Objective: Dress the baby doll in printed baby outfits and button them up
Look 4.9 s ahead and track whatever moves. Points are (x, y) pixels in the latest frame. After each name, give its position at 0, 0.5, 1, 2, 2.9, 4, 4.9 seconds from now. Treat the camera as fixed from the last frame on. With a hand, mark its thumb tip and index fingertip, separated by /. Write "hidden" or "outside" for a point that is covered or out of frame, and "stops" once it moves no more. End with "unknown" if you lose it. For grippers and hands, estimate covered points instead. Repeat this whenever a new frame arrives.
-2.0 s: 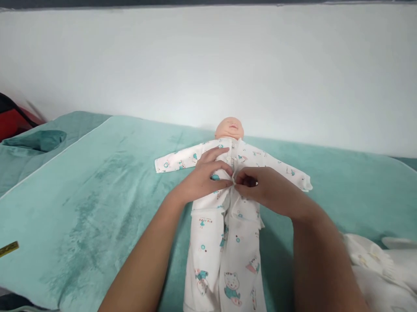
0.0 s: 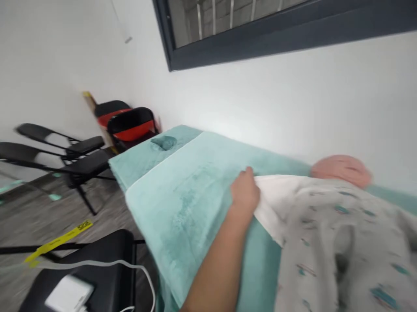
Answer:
baby doll: (341, 186) (341, 186) (339, 204) (388, 217) (341, 211) (305, 199) (315, 209)
white baby top with teal print: (280, 199) outside (285, 212) (306, 224) outside outside outside
left hand: (248, 185)/(253, 176) (303, 193)/(305, 183) (280, 179)/(281, 177) (276, 182)/(280, 181) (275, 187)/(287, 172) (386, 210)/(391, 205) (375, 216)/(362, 201)

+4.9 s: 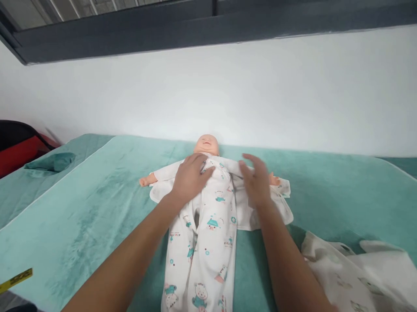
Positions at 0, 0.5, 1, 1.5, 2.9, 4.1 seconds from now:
white baby pants with teal print: (202, 238) (195, 247) (193, 270) (185, 295) outside outside
left hand: (214, 168)/(211, 160) (205, 180)/(195, 185) (176, 240)/(179, 211) (174, 265)/(175, 233) outside outside/(80, 251)
right hand: (244, 164)/(243, 159) (215, 178)/(227, 183) (216, 222)/(227, 217) (214, 248)/(225, 241) outside unknown

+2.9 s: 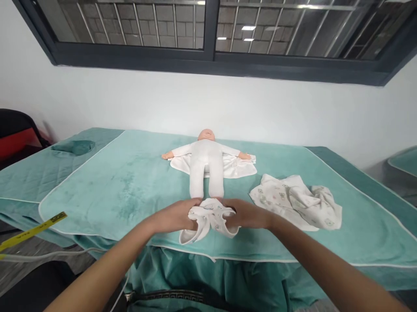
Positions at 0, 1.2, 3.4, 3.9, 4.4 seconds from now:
baby doll: (207, 156) (207, 156) (152, 146) (156, 146) (156, 146)
white baby top with teal print: (231, 166) (231, 166) (211, 163) (226, 164) (227, 183)
white baby pants with teal print: (210, 218) (175, 174) (178, 189) (178, 189) (186, 185)
left hand: (199, 228)/(209, 210) (173, 163)/(171, 157) (137, 151)/(147, 154) (143, 199)/(139, 196) unknown
right hand: (225, 224)/(219, 219) (174, 125)/(178, 125) (183, 137)/(188, 145) (206, 162)/(207, 165) (192, 205)/(186, 209)

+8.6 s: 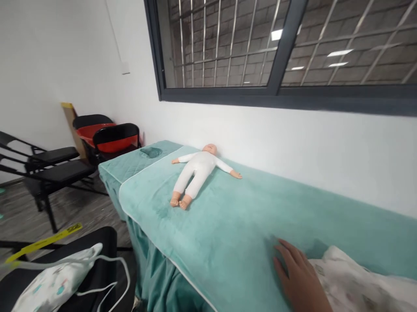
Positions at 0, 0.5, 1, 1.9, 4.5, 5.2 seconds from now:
cream baby top with beige print: (355, 282) (355, 282) (355, 282) (355, 282) (270, 229) (262, 259)

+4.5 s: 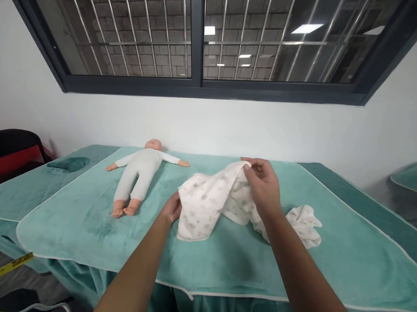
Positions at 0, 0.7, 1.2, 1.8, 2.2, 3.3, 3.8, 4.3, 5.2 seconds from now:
cream baby top with beige print: (212, 198) (211, 223) (209, 216) (210, 231) (208, 233) (202, 191) (202, 204) (206, 192) (207, 187)
left hand: (188, 190)/(196, 189) (193, 200)/(199, 190) (180, 179)/(180, 180) (204, 239)/(214, 214) (198, 204)/(219, 189) (155, 168)/(165, 163) (192, 192)/(196, 189) (192, 181)/(191, 171) (194, 179)/(196, 170)
right hand: (246, 166)/(248, 167) (222, 246)/(232, 250) (239, 229)/(243, 236) (191, 263)/(178, 264) (206, 202)/(201, 193) (242, 162)/(237, 165) (206, 190)/(204, 184) (222, 179)/(218, 170) (218, 178)/(219, 168)

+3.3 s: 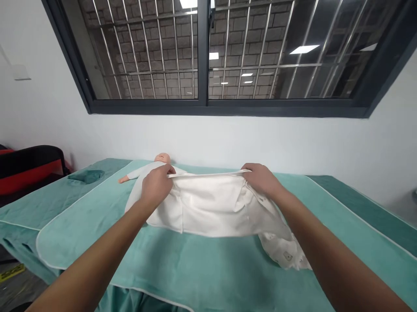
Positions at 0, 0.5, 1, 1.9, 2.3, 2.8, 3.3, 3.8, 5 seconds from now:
cream baby top with beige print: (208, 204) (209, 218) (213, 205) (213, 200) stops
left hand: (165, 181)/(174, 176) (199, 205)/(202, 202) (199, 194)/(198, 184) (200, 192)/(202, 182) (204, 193)/(205, 188) (204, 217)/(211, 211) (203, 217)/(204, 219) (201, 213)/(203, 218) (200, 213)/(202, 217)
right hand: (246, 175)/(242, 178) (212, 202)/(211, 197) (228, 192)/(223, 183) (224, 191)/(225, 181) (221, 192)/(223, 185) (222, 192)/(223, 186) (222, 195)/(220, 189) (224, 195)/(222, 192) (232, 218)/(233, 224)

